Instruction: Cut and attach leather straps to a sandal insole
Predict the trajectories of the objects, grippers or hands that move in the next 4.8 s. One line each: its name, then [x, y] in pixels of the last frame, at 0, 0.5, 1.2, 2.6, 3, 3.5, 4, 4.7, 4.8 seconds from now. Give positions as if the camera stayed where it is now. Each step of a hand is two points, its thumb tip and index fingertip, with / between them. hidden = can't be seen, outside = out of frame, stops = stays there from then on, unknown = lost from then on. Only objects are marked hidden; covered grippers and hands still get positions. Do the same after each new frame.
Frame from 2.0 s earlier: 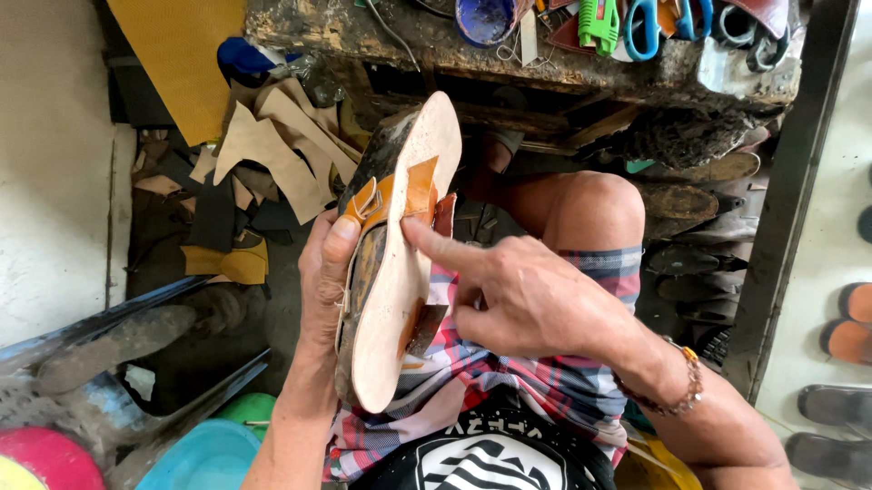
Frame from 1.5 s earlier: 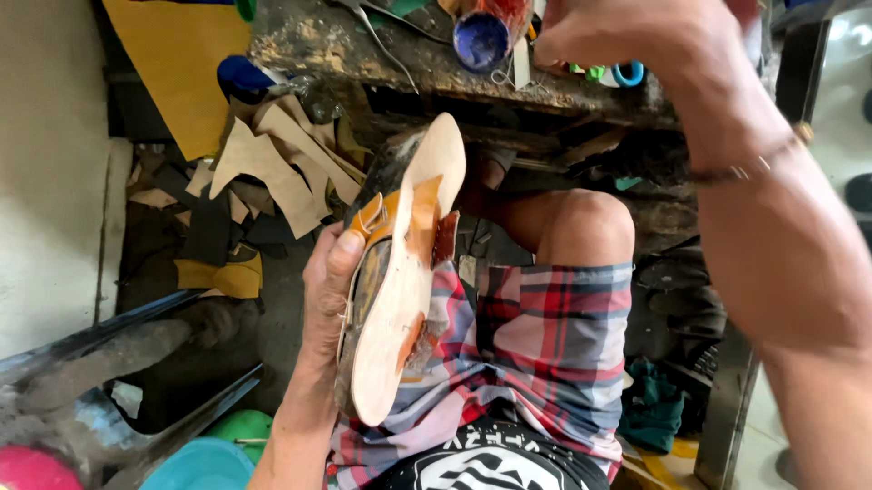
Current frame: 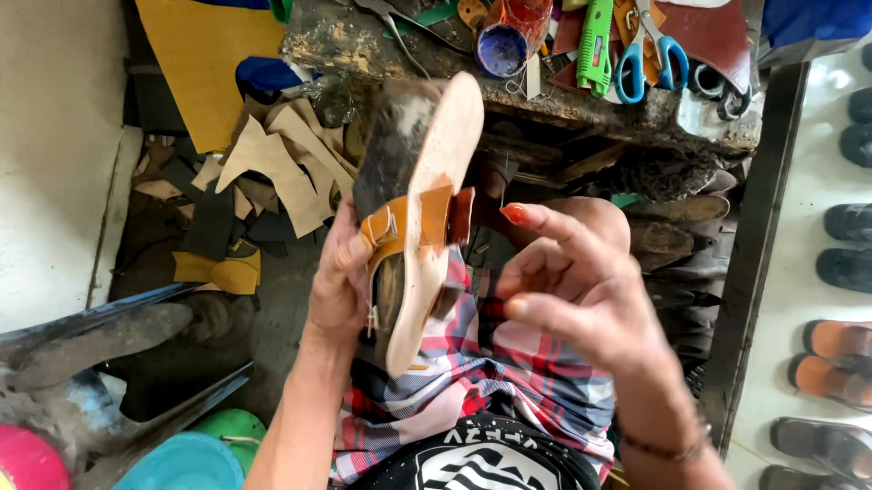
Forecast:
sandal with orange straps on a shoe last: [413, 220] [388, 160] [330, 226] [405, 277] [426, 283] [434, 271] [452, 272] [467, 269] [469, 268]
left hand: [369, 246]/[384, 190] [368, 226]/[362, 152] [189, 257]/[236, 197] [382, 309]/[315, 247] [414, 316]/[343, 246] [420, 304]/[353, 236] [439, 305]/[373, 235] [444, 301]/[381, 228] [445, 301]/[382, 228]
right hand: [509, 312]/[519, 210] [430, 295]/[529, 220] [430, 298]/[488, 247] [457, 373]/[456, 305] [459, 381]/[458, 317] [460, 390]/[456, 336] [465, 392]/[462, 346] [477, 379]/[486, 311] [472, 385]/[481, 314]

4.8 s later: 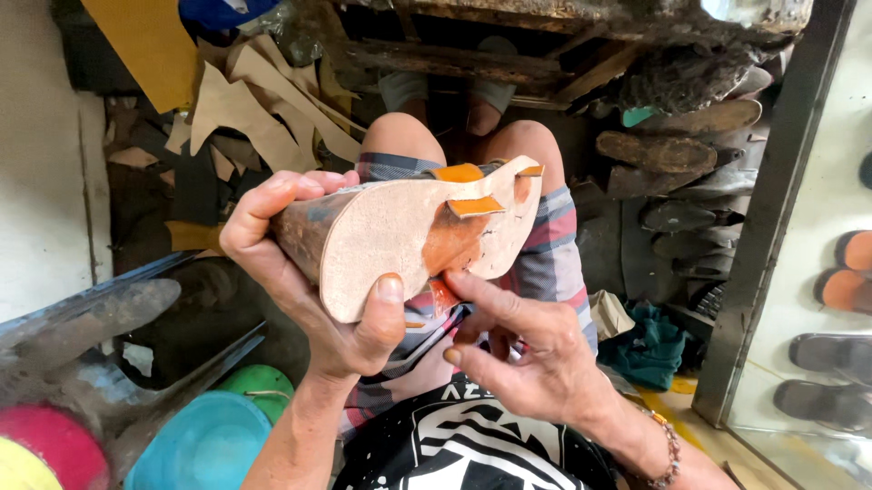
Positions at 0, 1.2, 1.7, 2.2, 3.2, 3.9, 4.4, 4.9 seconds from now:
sandal with orange straps on a shoe last: [411, 231] [407, 213] [401, 218] [402, 219] [404, 208] [400, 197] [405, 188] [394, 180]
left hand: [381, 277]/[292, 190] [359, 248]/[281, 175] [350, 251]/[276, 179] [352, 250]/[278, 178] [353, 245]/[278, 176] [338, 231]/[266, 162] [326, 208]/[266, 151] [302, 197]/[264, 141]
right hand: [451, 349]/[455, 273] [485, 292]/[470, 199] [484, 324]/[431, 227] [477, 339]/[422, 265] [482, 281]/[435, 188] [556, 262]/[536, 188] [542, 269]/[509, 164] [573, 244]/[497, 178]

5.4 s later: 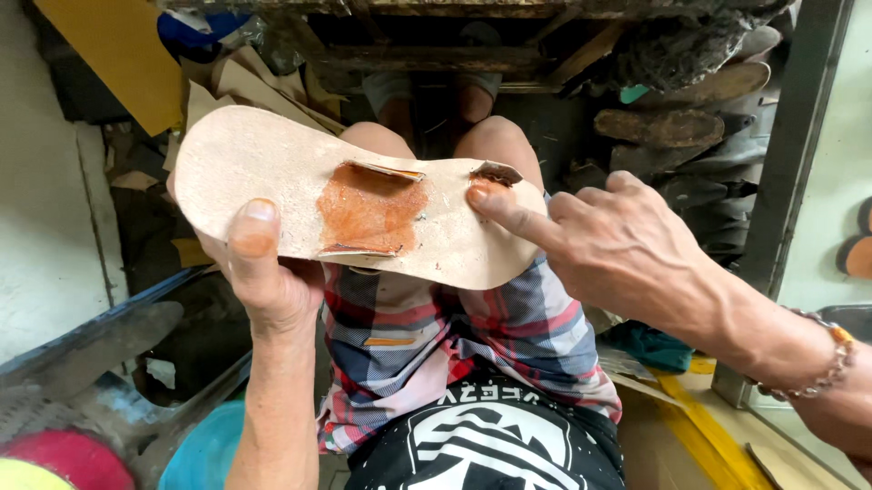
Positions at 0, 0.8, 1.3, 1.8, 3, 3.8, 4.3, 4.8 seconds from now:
sandal with orange straps on a shoe last: [357, 200] [361, 205] [359, 208] [369, 198] [368, 198] [374, 218] [400, 265] [448, 250]
left hand: [261, 216]/[219, 146] [258, 216]/[233, 144] [258, 214]/[236, 143] [263, 206]/[253, 140] [266, 210]/[261, 142] [274, 236]/[246, 159] [287, 287]/[255, 214] [305, 319]/[303, 257]
right hand: [581, 228]/[482, 192] [589, 220]/[483, 200] [596, 236]/[495, 214] [581, 210]/[497, 155] [573, 247]/[521, 187] [576, 284]/[505, 207] [589, 267]/[629, 183] [622, 210]/[632, 134]

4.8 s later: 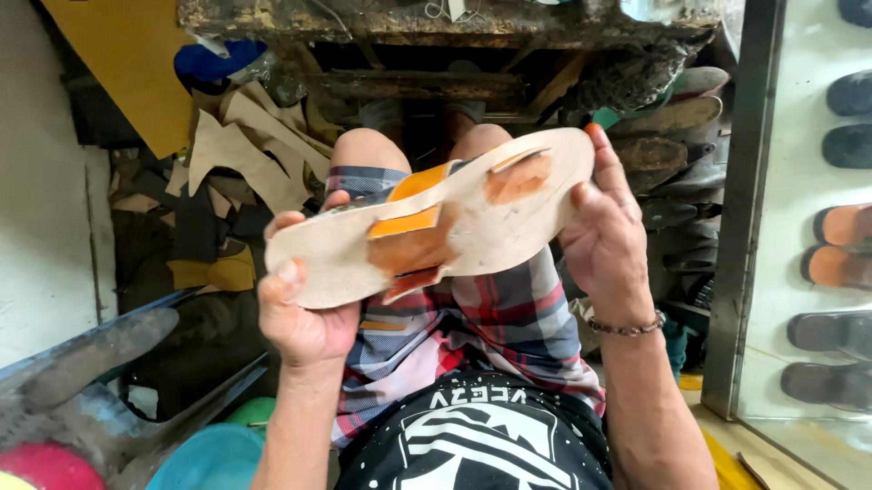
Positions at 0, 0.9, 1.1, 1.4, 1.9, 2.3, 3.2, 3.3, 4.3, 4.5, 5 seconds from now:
sandal with orange straps on a shoe last: [429, 222] [637, 222] [658, 230] [734, 230] [758, 230] [677, 235] outside outside [657, 259] [647, 251] [610, 263]
left hand: [301, 272]/[301, 221] [539, 326]/[503, 227] [556, 356]/[516, 234] [571, 359]/[552, 267] [600, 320]/[589, 263] [561, 275]/[557, 234] [680, 256]/[686, 214] [746, 265]/[745, 230] [595, 228]/[607, 225] [594, 226]/[608, 224] [606, 228]/[617, 226]
right hand: [580, 190]/[587, 132] [698, 164]/[682, 124] [706, 168]/[682, 124] [705, 190]/[697, 125] [698, 200]/[700, 127] [698, 166]/[664, 127] [719, 335]/[675, 272] [797, 340]/[722, 257] [613, 285]/[614, 301] [610, 283]/[635, 305] [579, 318]/[598, 320]

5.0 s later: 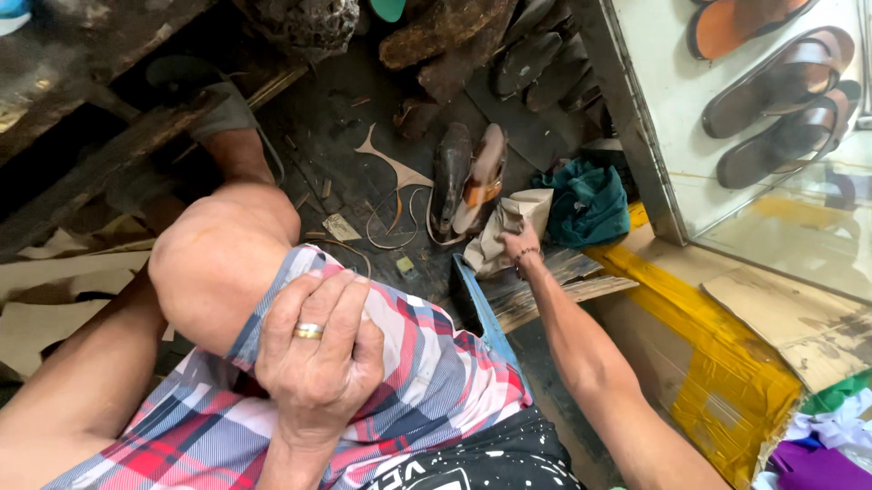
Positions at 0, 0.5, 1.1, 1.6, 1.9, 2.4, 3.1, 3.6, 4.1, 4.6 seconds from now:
left hand: [347, 303]/[364, 282] [353, 325]/[358, 306] [340, 335]/[344, 317] [338, 326]/[344, 304] [344, 322]/[352, 302] [357, 348]/[359, 317] outside [271, 431]/[276, 425] [333, 427]/[338, 420] [302, 409]/[311, 399]
right hand: [495, 236]/[518, 220] [413, 205]/[432, 159] outside [435, 57]/[468, 48] [418, 63]/[455, 56] [347, 76]/outside [386, 174]/[393, 152] outside outside outside

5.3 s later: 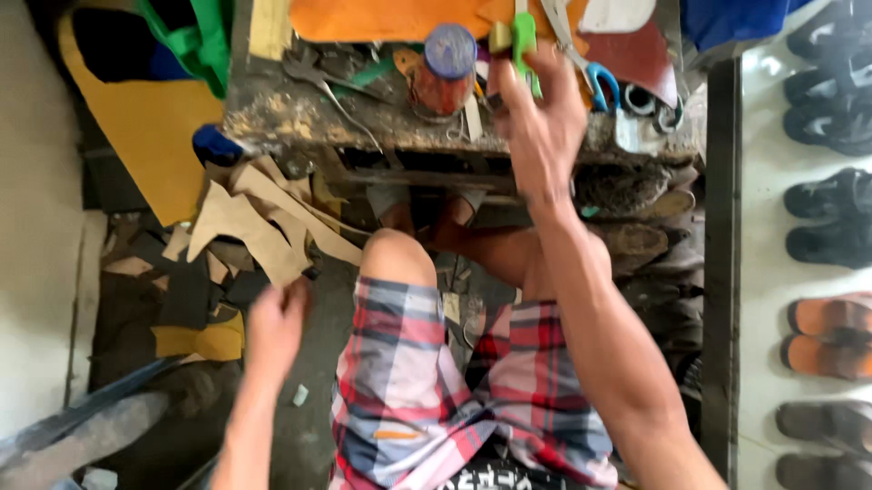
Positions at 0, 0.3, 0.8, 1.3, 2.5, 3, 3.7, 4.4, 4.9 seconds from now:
orange leather insole: [384, 16] [384, 16] outside [275, 47] [307, 298] [318, 292] [364, 326] [407, 353] [408, 355]
bunch of orange leather straps: [525, 16] [525, 16] [525, 16] [525, 16] outside [509, 104] [511, 337] [480, 393] [458, 406]
left hand: [304, 289]/[312, 289] [371, 40]/[363, 18] [391, 6]/[373, 1] [297, 143]/[299, 120] [294, 349]/[289, 328] [292, 316]/[292, 294] [352, 369]/[353, 357] [426, 412]/[418, 393] [428, 414]/[417, 395]
right hand: [507, 75]/[518, 57] [470, 142]/[471, 134] [444, 136]/[457, 117] [497, 103]/[493, 104] outside unknown

